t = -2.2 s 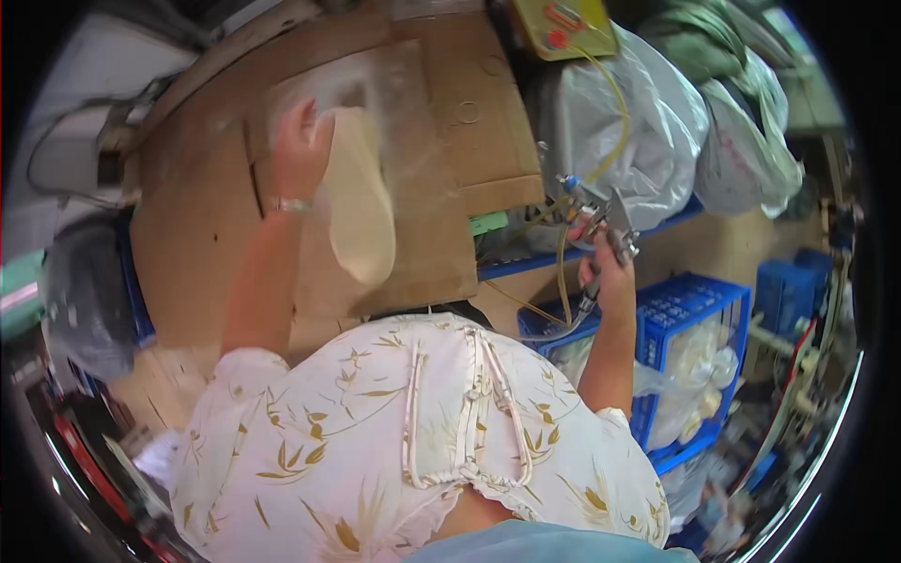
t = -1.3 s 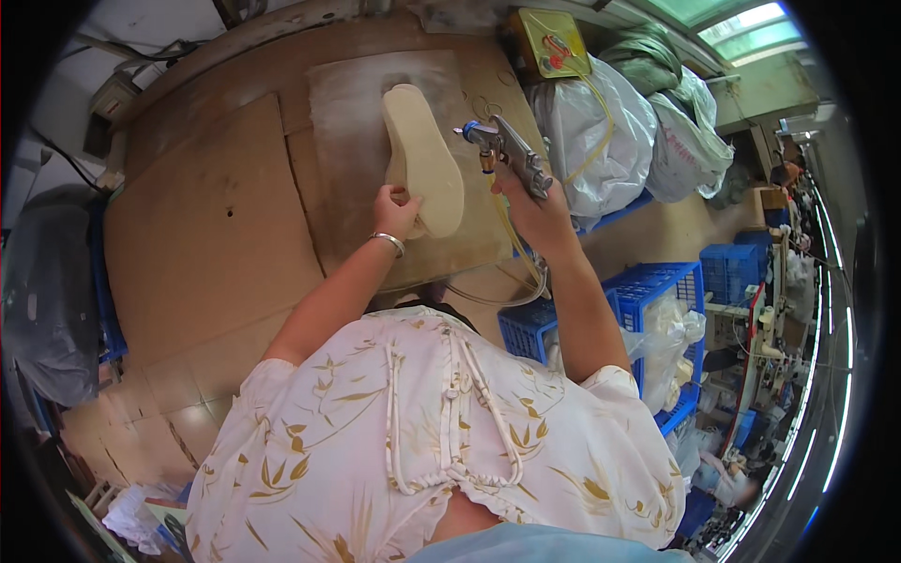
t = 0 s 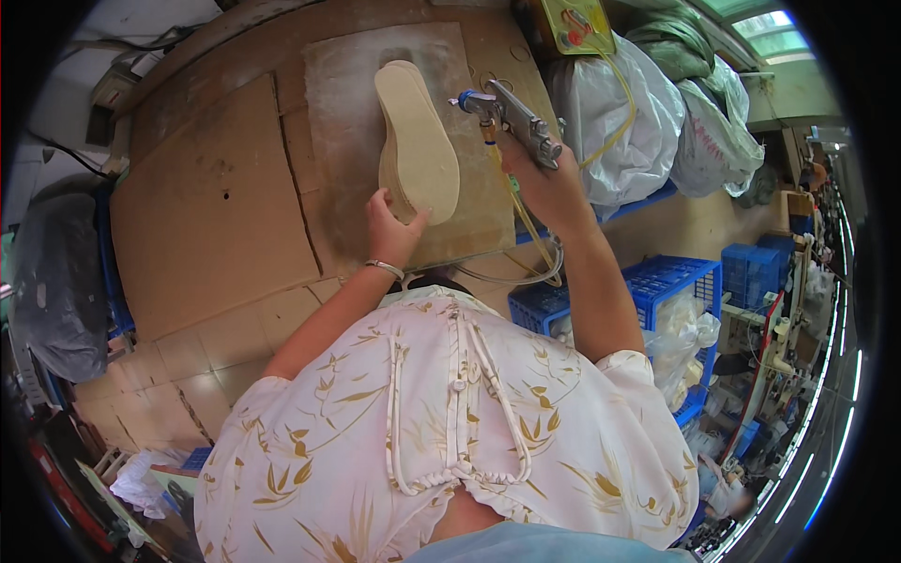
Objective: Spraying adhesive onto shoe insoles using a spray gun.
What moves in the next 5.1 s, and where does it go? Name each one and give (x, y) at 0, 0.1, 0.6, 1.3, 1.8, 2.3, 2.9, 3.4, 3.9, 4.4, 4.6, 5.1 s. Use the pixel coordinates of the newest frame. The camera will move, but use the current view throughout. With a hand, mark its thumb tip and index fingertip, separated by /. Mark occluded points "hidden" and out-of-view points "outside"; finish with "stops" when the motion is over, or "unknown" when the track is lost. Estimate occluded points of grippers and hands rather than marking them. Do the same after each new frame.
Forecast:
metal spray gun with blue nozzle: (515, 117) (521, 118) (523, 134) (527, 125) (520, 149) (534, 164) (547, 191) (550, 208) (541, 150) (539, 160) (542, 123) (561, 111)
left hand: (427, 213)/(385, 192) (440, 220)/(390, 179) (442, 222)/(388, 185) (436, 225)/(394, 193) (438, 223)/(397, 192) (431, 227)/(390, 209) (429, 229)/(425, 232) (409, 246)/(406, 243) (440, 236)/(392, 220) (443, 223)/(395, 202) (444, 223)/(394, 204) (440, 205)/(385, 181)
right hand: (502, 144)/(500, 144) (512, 142)/(509, 142) (517, 156)/(517, 158) (521, 149)/(521, 150) (520, 170)/(523, 172) (538, 184)/(540, 183) (553, 211)/(553, 206) (558, 229)/(561, 218) (547, 174)/(549, 167) (549, 177)/(550, 171) (546, 144)/(540, 142) (564, 130)/(550, 131)

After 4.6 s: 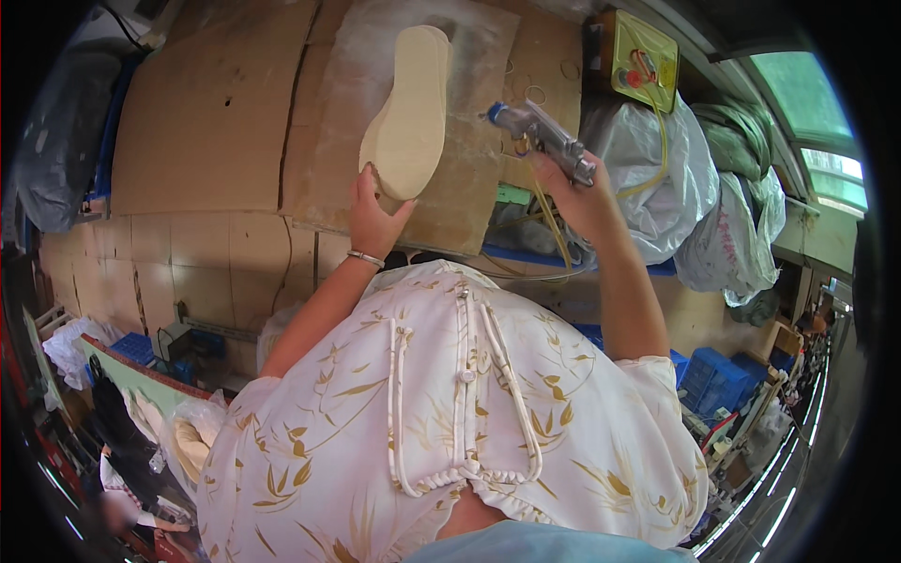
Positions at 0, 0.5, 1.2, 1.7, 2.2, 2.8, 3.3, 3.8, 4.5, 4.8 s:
metal spray gun with blue nozzle: (543, 137) (575, 136) (548, 73) (530, 57) (526, 53) (530, 55) stops
left hand: (413, 204)/(372, 166) (416, 185)/(372, 141) (343, 156)/(320, 141) (345, 130)/(347, 122) (346, 134)/(347, 125) (347, 135)/(347, 126) (347, 135)/(347, 124) (347, 137)/(348, 124) stops
right hand: (538, 159)/(535, 156) (569, 155)/(555, 151) (533, 78)/(531, 99) (514, 62)/(514, 83) (512, 56)/(512, 74) stops

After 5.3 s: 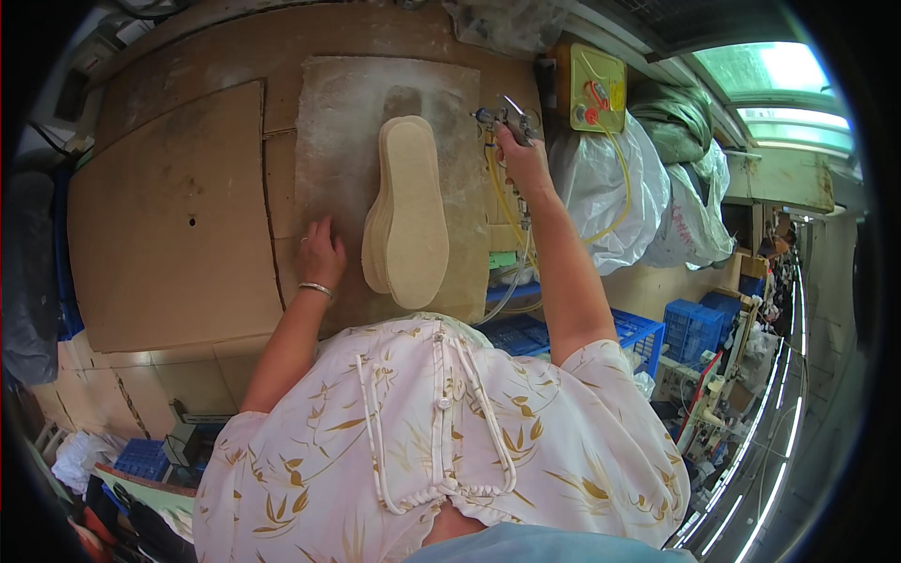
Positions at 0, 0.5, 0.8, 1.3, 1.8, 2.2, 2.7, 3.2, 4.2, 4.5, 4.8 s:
metal spray gun with blue nozzle: (510, 120) (508, 121) (508, 120) (510, 117) (513, 117) (514, 119) (544, 137) (574, 206) (541, 233) (531, 219) (533, 217)
right hand: (497, 127)/(496, 142) (493, 134)/(497, 151) (494, 134)/(496, 150) (491, 134)/(494, 145) (498, 129)/(499, 143) (501, 132)/(503, 142) (526, 157)/(520, 166) (573, 252)/(565, 227) (526, 261)/(522, 257) (514, 244)/(514, 248) (518, 241)/(516, 240)

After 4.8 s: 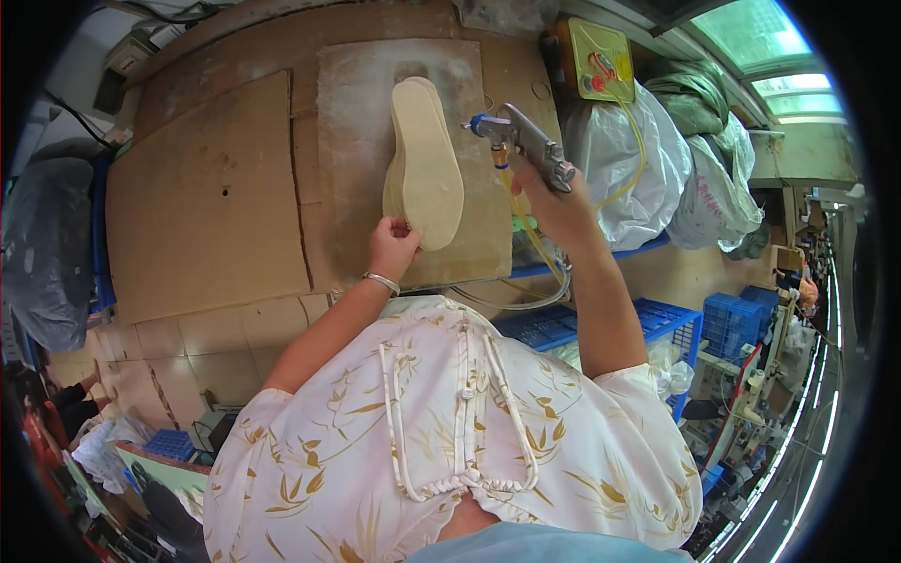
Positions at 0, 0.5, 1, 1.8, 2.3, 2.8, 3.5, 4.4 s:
metal spray gun with blue nozzle: (527, 141) (530, 158) (552, 188) (550, 219) (565, 218) (569, 204) (573, 288) (562, 254)
left hand: (421, 229)/(409, 226) (421, 232)/(409, 229) (426, 246)/(426, 260) (424, 248)/(426, 255) (422, 248)/(424, 254) (421, 248)/(422, 250) (412, 258)/(410, 256) (393, 261)/(389, 254)
right hand: (514, 164)/(514, 167) (520, 178)/(520, 180) (538, 215)/(540, 218) (541, 247)/(541, 246) (555, 247)/(555, 245) (560, 235)/(560, 235) (574, 307)/(578, 301) (563, 279)/(565, 270)

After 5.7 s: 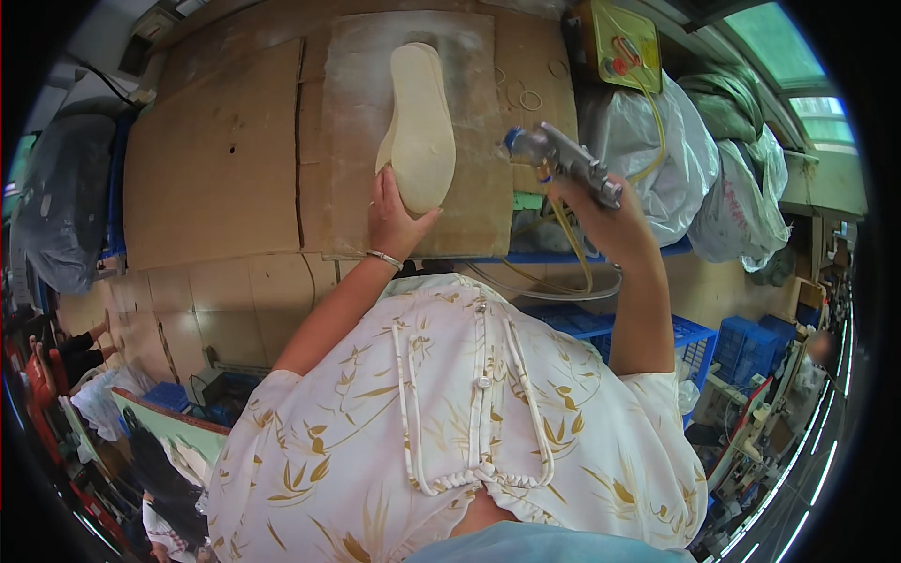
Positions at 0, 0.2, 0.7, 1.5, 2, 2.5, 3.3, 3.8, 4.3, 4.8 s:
metal spray gun with blue nozzle: (563, 159) (537, 168) (534, 140) (570, 187) (539, 184) (511, 166) (504, 135) (510, 146) (530, 166) (492, 138)
beige shoe insole: (421, 128) (422, 127) (423, 129) (426, 125) (380, 55) (219, 94) (129, 155) (132, 164) (133, 156) (133, 156)
left hand: (435, 212)/(388, 167) (435, 214)/(389, 167) (434, 212)/(389, 169) (403, 199)/(392, 187) (329, 98)/(336, 76) (214, 144)/(215, 135) (134, 196)/(131, 191) (124, 214)/(124, 211) (167, 257)/(154, 283) (268, 205)/(267, 194)
right hand: (556, 191)/(555, 182) (536, 196)/(540, 192) (532, 172)/(533, 165) (568, 203)/(558, 205) (536, 204)/(528, 212) (511, 184)/(505, 188) (495, 148)/(501, 159) (499, 154)/(505, 164) (530, 189)/(528, 194) (478, 157)/(472, 168)

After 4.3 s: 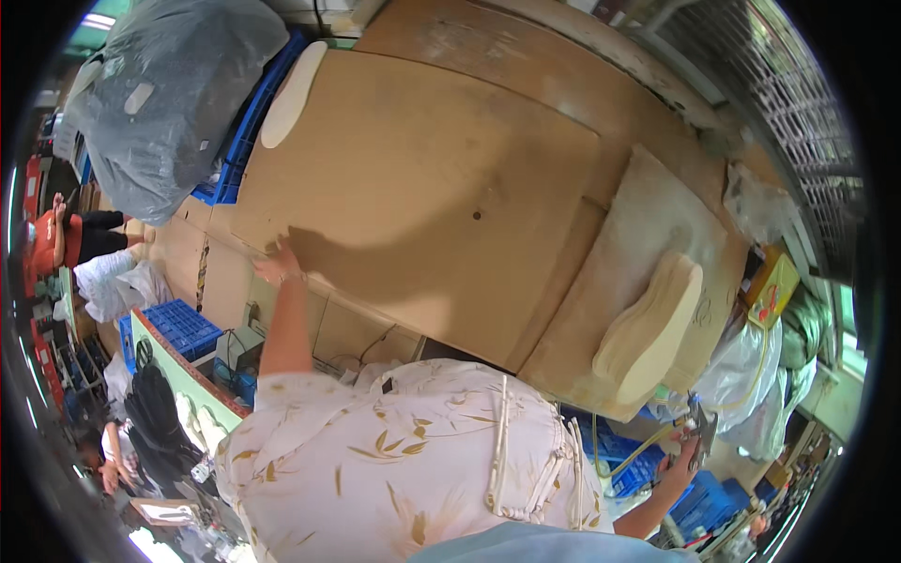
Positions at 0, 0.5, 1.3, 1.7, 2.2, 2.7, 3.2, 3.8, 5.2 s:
metal spray gun with blue nozzle: (701, 425) (706, 417) (726, 402) (722, 415) (709, 430) (709, 436) (694, 448) (694, 456) (677, 471)
left hand: (290, 232)/(259, 250) (490, 302)/(495, 290) (580, 375)/(575, 367) (595, 385)/(586, 379) (602, 380)/(594, 384) (600, 380)/(596, 382) (598, 379)/(596, 379) (598, 378)/(598, 378) (591, 384)/(597, 381)
right hand: (695, 444)/(688, 436) (695, 427)/(684, 423) (716, 410)/(707, 405) (715, 422)/(702, 423) (697, 440)/(693, 437) (696, 445)/(691, 445) (683, 458)/(681, 456) (686, 464)/(684, 463) (668, 483)/(671, 479)

